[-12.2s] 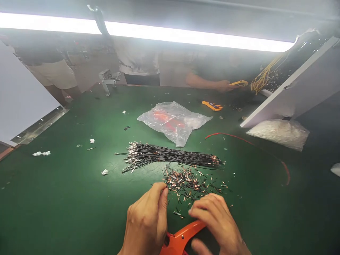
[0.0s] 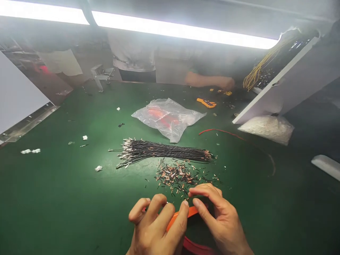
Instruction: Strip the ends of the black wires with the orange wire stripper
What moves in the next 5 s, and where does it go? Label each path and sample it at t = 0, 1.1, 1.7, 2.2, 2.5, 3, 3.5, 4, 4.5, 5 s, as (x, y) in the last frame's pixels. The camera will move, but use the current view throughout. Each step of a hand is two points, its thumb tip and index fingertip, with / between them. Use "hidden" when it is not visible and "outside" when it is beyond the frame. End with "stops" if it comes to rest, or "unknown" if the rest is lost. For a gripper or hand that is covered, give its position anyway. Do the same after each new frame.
orange wire stripper: (180, 222) (180, 222) (180, 222) (180, 222) (180, 222) (180, 222) (172, 231) (190, 185) (190, 201) (188, 203)
short black wire: (185, 200) hidden (174, 201) (178, 195) (178, 193) (173, 200) (165, 191) (140, 187) hidden hidden
right hand: (195, 200)/(191, 198) (195, 185)/(191, 184) (192, 194)/(187, 197) (192, 195)/(186, 194) (195, 192)/(187, 193) (193, 200)/(189, 203) outside/(180, 212) (203, 212)/(187, 200) outside/(174, 223) outside/(169, 236)

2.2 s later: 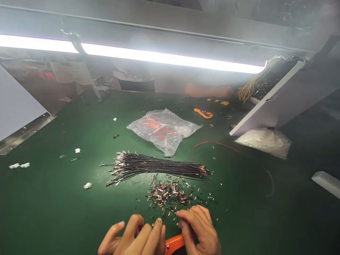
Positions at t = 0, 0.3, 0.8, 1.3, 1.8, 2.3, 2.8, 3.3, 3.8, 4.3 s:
orange wire stripper: (173, 244) (173, 244) (173, 244) outside (178, 219) (174, 243) (171, 247) (168, 253) outside (171, 242)
short black wire: (169, 221) (170, 218) (162, 230) (153, 222) (122, 222) hidden hidden hidden outside (162, 251)
right hand: (185, 221)/(177, 220) (187, 217)/(179, 218) (185, 228)/(181, 232) outside/(170, 242) (192, 249)/(178, 229) outside outside outside outside outside

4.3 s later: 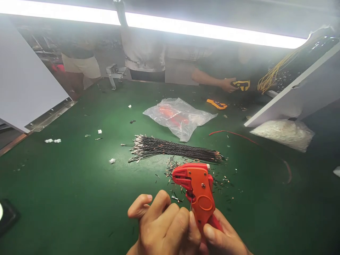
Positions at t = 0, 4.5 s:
short black wire: (191, 208) (167, 178)
left hand: (179, 210)/(178, 235) (172, 172)/(165, 187)

